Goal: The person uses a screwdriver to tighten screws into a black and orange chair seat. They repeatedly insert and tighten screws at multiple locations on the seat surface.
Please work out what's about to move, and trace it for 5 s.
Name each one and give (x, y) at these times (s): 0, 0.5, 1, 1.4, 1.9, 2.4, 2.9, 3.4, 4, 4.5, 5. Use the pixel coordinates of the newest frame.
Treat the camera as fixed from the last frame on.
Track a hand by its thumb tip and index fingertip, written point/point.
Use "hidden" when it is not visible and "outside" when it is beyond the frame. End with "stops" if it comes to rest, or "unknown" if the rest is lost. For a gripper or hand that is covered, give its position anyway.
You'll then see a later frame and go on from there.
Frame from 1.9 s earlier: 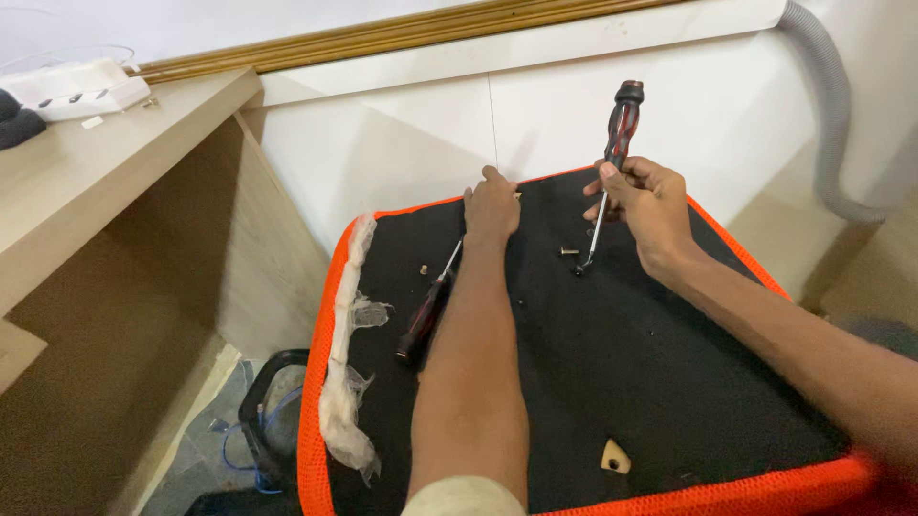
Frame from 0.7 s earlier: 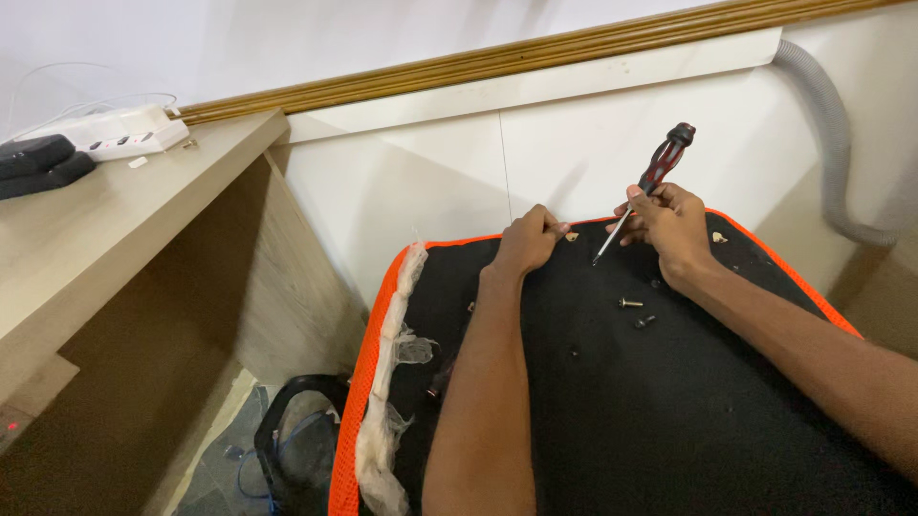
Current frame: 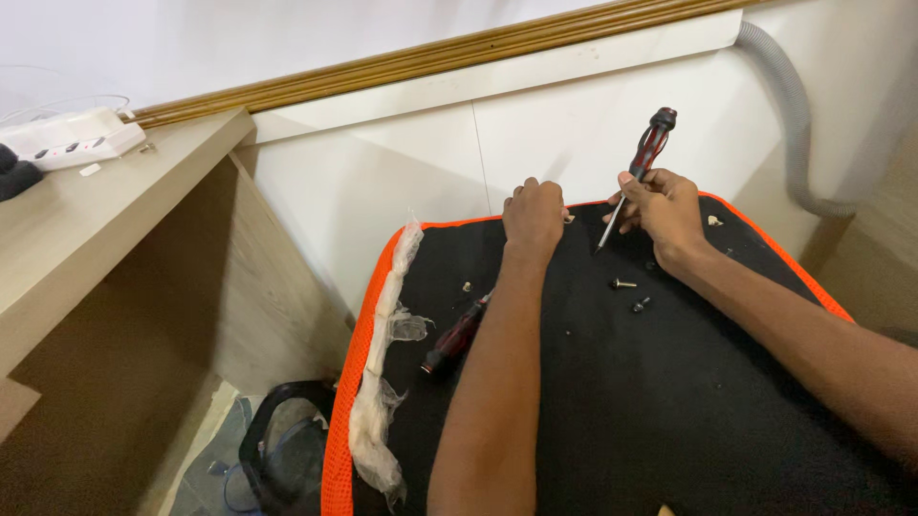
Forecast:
red and black screwdriver: (637, 172) (635, 172) (634, 171) (631, 173) (625, 174) (624, 174) (624, 175) (627, 172) (632, 173) (658, 130) (616, 131)
left hand: (566, 209)/(555, 205) (571, 205)/(571, 198) (584, 204)/(577, 204) (581, 205)/(569, 209) (577, 202)/(565, 203) (577, 205)/(573, 189) (579, 206)/(580, 192) (588, 199)/(586, 180) (583, 185)/(592, 179) (561, 208)/(561, 191) (567, 206)/(569, 193)
right hand: (625, 174)/(623, 189) (624, 175)/(624, 190) (623, 174)/(622, 188) (619, 175)/(620, 190) (614, 176)/(616, 190) (613, 177)/(615, 191) (613, 177)/(617, 192) (617, 175)/(620, 191) (620, 175)/(621, 190) (633, 140)/(645, 144) (596, 148)/(608, 138)

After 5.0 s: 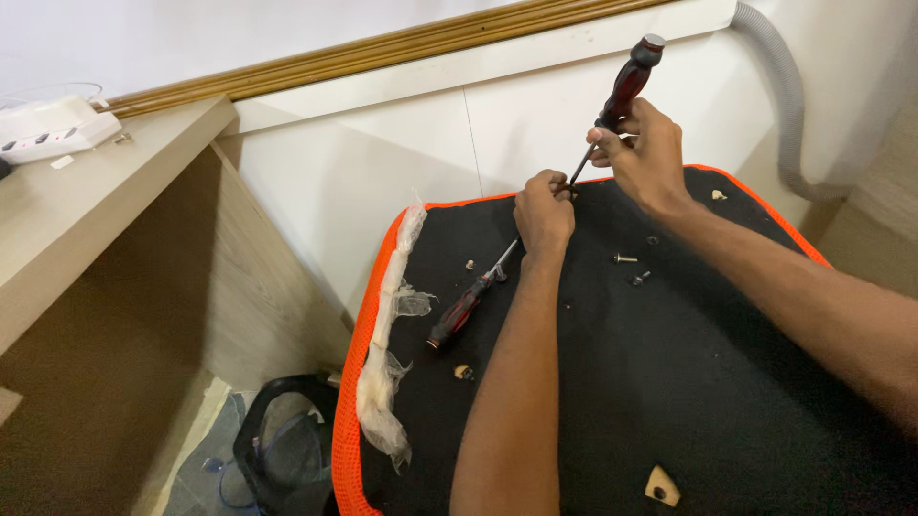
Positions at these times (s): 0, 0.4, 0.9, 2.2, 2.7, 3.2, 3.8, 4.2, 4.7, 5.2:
red and black screwdriver: (612, 113) (596, 114) (579, 109) (575, 109) (590, 108) (579, 110) (580, 110) (571, 113) (580, 114) (582, 112)
left hand: (562, 193)/(564, 180) (568, 190)/(570, 178) (573, 169)/(572, 175) (569, 172)/(568, 174) (569, 169)/(567, 173) stops
right hand: (592, 131)/(604, 121) (580, 133)/(597, 122) (573, 141)/(578, 133) (564, 155)/(564, 159) (568, 156)/(568, 152) (572, 151)/(564, 156) (567, 150)/(569, 155) (564, 154)/(564, 155) (564, 155)/(571, 158) (571, 149)/(563, 152)

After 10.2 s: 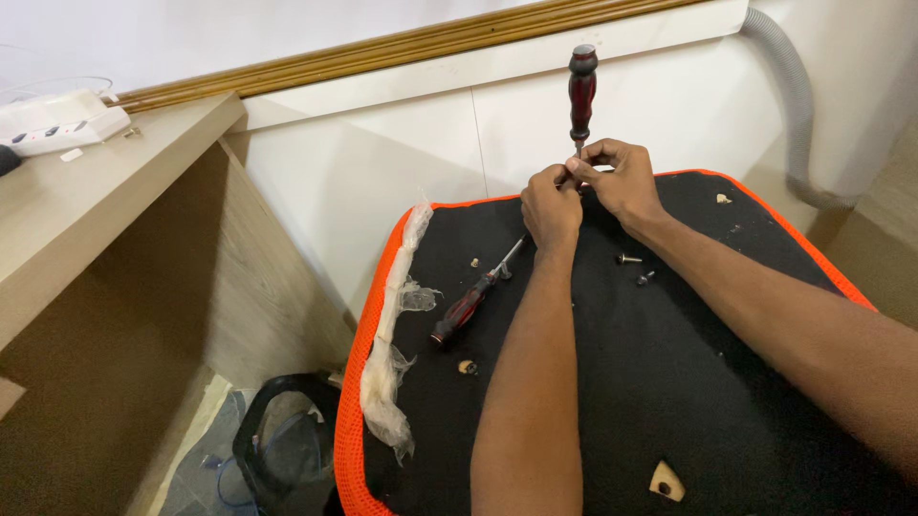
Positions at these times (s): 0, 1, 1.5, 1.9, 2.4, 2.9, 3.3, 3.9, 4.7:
red and black screwdriver: (581, 120) (577, 121) (572, 124) (579, 124) (588, 126) (574, 120) (572, 122) (582, 120) (607, 118)
right hand: (570, 160)/(572, 163) (568, 161)/(572, 163) (568, 162)/(570, 158) (568, 163)/(571, 160) (567, 164)/(580, 166) (572, 153)/(563, 151) (568, 160)/(574, 155) (574, 155)/(568, 154) (585, 158)/(592, 163)

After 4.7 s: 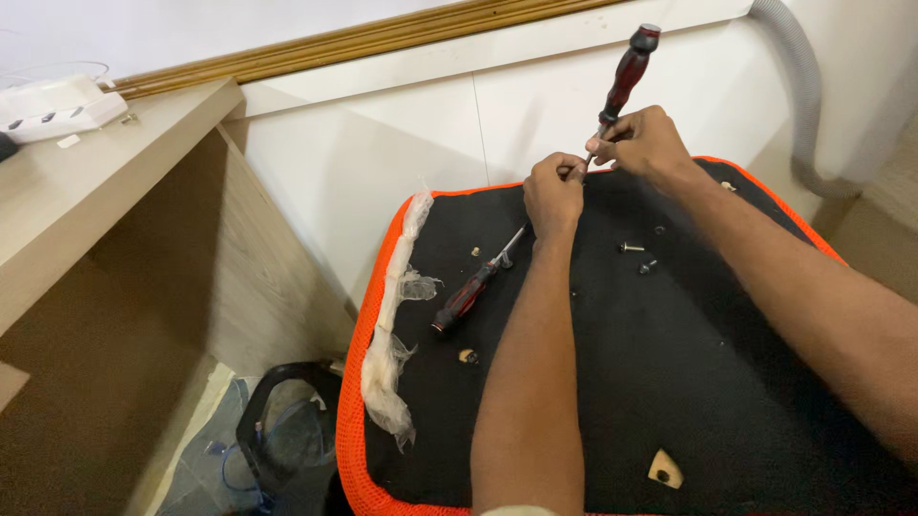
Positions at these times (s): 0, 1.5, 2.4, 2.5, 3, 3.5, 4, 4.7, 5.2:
red and black screwdriver: (614, 103) (594, 105) (588, 108) (592, 107) (604, 105) (574, 105) (592, 100) (608, 104) (597, 104)
right hand: (591, 144)/(597, 151) (583, 149)/(577, 150) (584, 150)/(574, 150) (585, 150)/(578, 150) (585, 151)/(581, 153) (587, 146)/(574, 143) (586, 147)/(582, 146) stops

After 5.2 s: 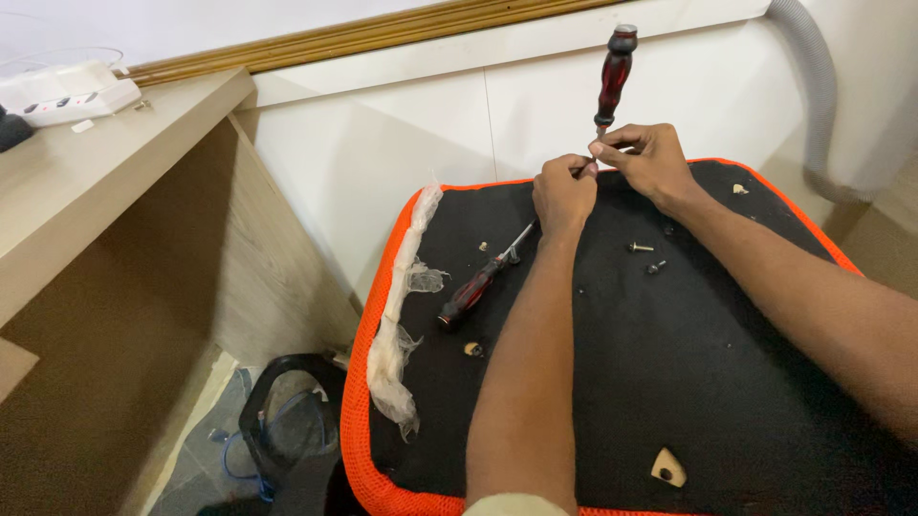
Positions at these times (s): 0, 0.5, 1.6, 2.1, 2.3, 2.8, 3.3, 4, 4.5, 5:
red and black screwdriver: (607, 103) (604, 106) (602, 111) (602, 105) (608, 105) (605, 108) (608, 107) (603, 112) (603, 110) (672, 98)
right hand: (594, 148)/(595, 148) (589, 150)/(593, 149) (584, 155)/(595, 151) (592, 150)/(594, 147) (592, 150)/(601, 147) (591, 152)/(591, 147) (589, 152)/(601, 149) (587, 151)/(587, 145) (589, 151)/(596, 146) (634, 125)/(639, 135)

